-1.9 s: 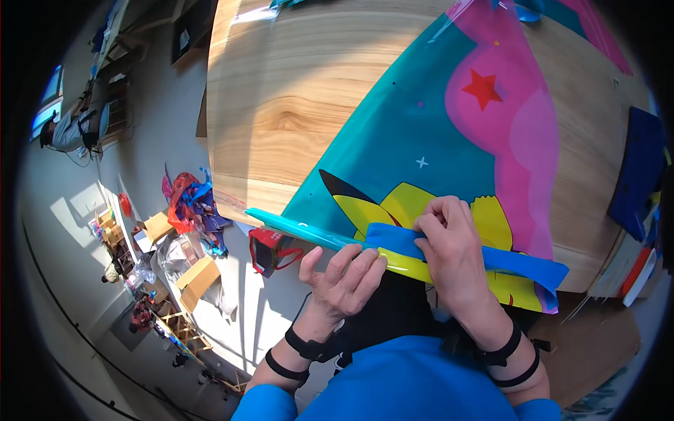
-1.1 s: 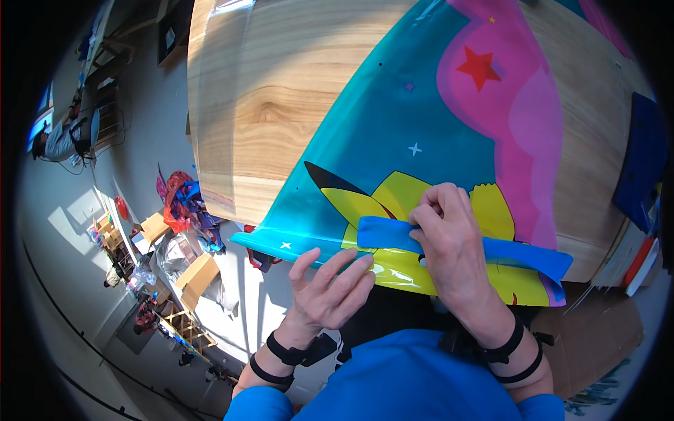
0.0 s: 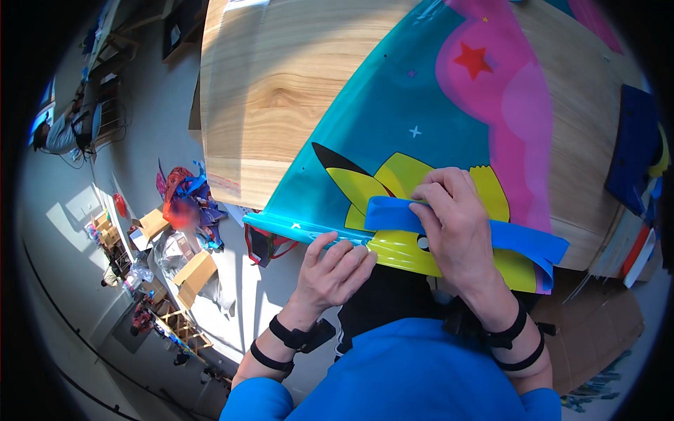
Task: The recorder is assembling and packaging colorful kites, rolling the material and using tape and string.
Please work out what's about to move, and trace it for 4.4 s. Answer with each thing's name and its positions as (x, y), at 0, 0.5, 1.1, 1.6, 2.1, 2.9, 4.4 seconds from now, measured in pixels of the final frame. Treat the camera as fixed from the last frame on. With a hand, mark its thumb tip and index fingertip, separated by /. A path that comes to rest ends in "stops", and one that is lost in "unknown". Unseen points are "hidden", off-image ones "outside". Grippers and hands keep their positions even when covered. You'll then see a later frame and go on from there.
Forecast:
folded blue ribbon strip: (469, 228) (460, 242) (460, 242) (480, 249) (479, 247) (477, 259) (471, 234)
left hand: (362, 262)/(372, 255) (362, 262)/(371, 261) (362, 257)/(370, 254) (360, 249)/(371, 248) (357, 248)/(367, 243) (347, 243)/(359, 234) (368, 214)/(363, 192)
right hand: (419, 208)/(426, 199) (433, 159)/(456, 154) (420, 175)/(428, 123) (440, 227)/(437, 209) (458, 218)/(463, 213) (487, 290)/(521, 242) (537, 236)/(542, 227)

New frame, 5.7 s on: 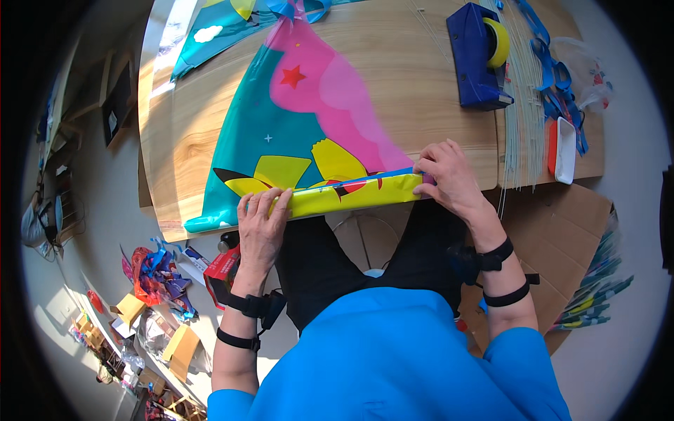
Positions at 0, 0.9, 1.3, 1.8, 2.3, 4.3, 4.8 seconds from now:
folded blue ribbon strip: (369, 178) (421, 180) (441, 181) hidden hidden (443, 182) (444, 182)
left hand: (284, 211)/(288, 189) (281, 187)/(280, 185) (281, 187)/(281, 184) (299, 210)/(290, 188) (309, 220)/(294, 190) stops
right hand: (418, 191)/(416, 167) (411, 167)/(414, 155) (391, 221)/(395, 186) (406, 206)/(422, 168) (410, 203)/(426, 164) (279, 170)/(293, 167) (275, 182)/(280, 163)

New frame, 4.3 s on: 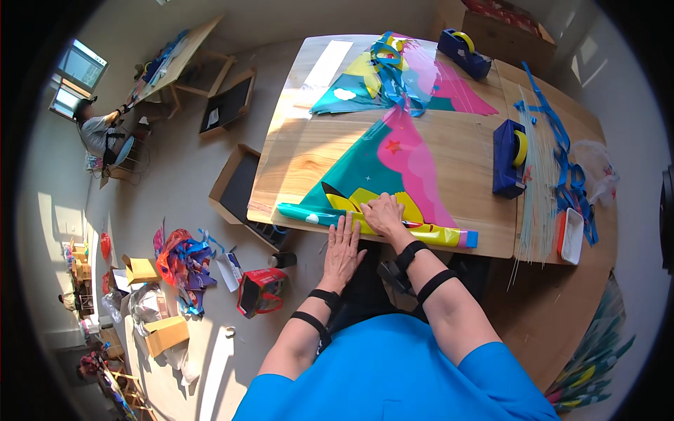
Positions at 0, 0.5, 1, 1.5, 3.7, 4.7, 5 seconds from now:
thin translucent kite rod: hidden hidden hidden (542, 202) (390, 223) (357, 217) (359, 214)
right hand: (362, 206)/(369, 211) (358, 210)/(365, 201) (419, 260)/(441, 229) (541, 246)/(541, 247) (490, 239)/(488, 235) (441, 229)/(440, 221) (410, 220)/(409, 217)

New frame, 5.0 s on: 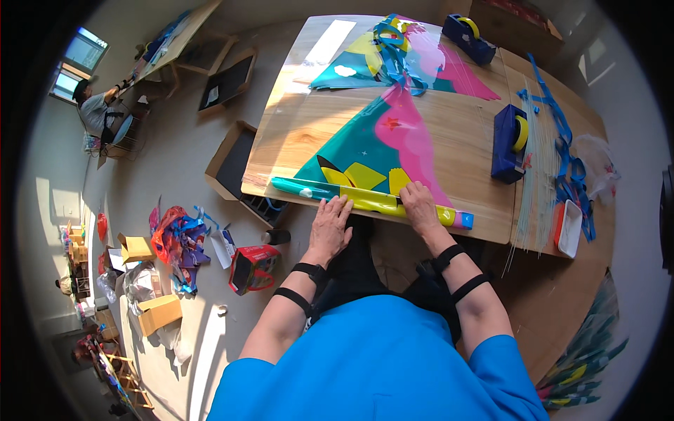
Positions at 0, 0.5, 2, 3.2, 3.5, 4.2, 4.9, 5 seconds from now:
left hand: (350, 229)/(351, 201) (352, 230)/(351, 199) (346, 222)/(339, 197) (353, 226)/(343, 201) (344, 226)/(337, 201) (295, 206)/(287, 186) (335, 218)/(349, 196) (334, 217)/(349, 196)
right hand: (405, 199)/(404, 196) (405, 207)/(403, 204) (415, 205)/(413, 202) (413, 206)/(413, 204) (415, 208)/(413, 204) (411, 207)/(410, 204) (406, 206)/(405, 203) (404, 206)/(404, 203)

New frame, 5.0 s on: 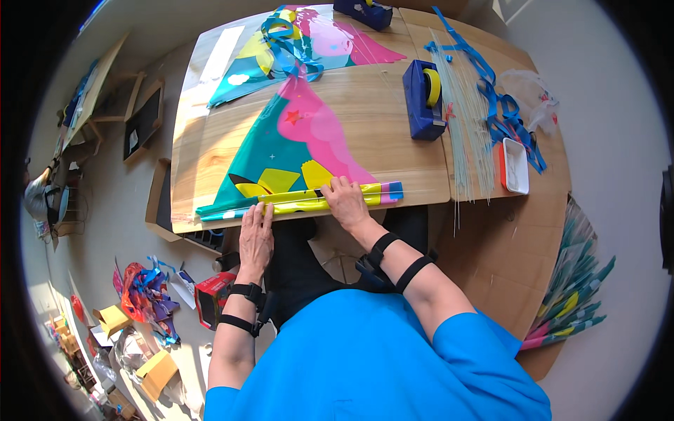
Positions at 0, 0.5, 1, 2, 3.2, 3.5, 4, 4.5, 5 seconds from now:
small piece of clear tape: hidden hidden hidden hidden (433, 130) (432, 132) (429, 132) (300, 202) (299, 200)
left hand: (265, 229)/(272, 203) (284, 224)/(288, 199) (287, 227)/(294, 201) (285, 233)/(291, 205) (287, 239)/(290, 204) (286, 239)/(290, 205) (292, 236)/(287, 203) (286, 230)/(285, 208) (281, 227)/(284, 207)
right hand: (330, 195)/(329, 192) (332, 194)/(330, 190) (331, 193)/(328, 191) (387, 145)/(391, 144) (434, 129)/(433, 134) (431, 133)/(426, 137) (427, 134)/(424, 132) (310, 203)/(299, 202) (309, 204)/(299, 200)

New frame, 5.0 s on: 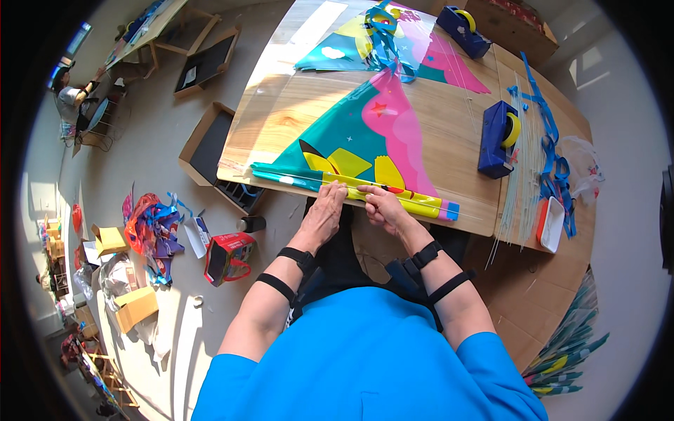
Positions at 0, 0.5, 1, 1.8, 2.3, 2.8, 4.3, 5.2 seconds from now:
teal and pink kite with yellow cartoon print: (360, 149) (360, 149) (361, 152) (357, 149) (359, 156) (359, 152) (363, 169) (373, 168)
long blue ribbon tail: (384, 42) (384, 42) (384, 42) (384, 42) (384, 42) (394, 52) (439, 94) (452, 137)
left hand: (333, 209)/(344, 190) (331, 214)/(355, 191) (334, 213)/(356, 194) (351, 220)/(352, 192) (353, 221)/(353, 192) (353, 220)/(353, 190) (355, 219)/(353, 190) (353, 207)/(353, 181)
right hand: (367, 196)/(357, 189) (368, 196)/(358, 190) (361, 186)/(375, 175) (353, 96)/(352, 91) (372, 100)/(364, 98) (384, 106)/(385, 107) (410, 183)/(401, 170) (389, 192)/(393, 193)

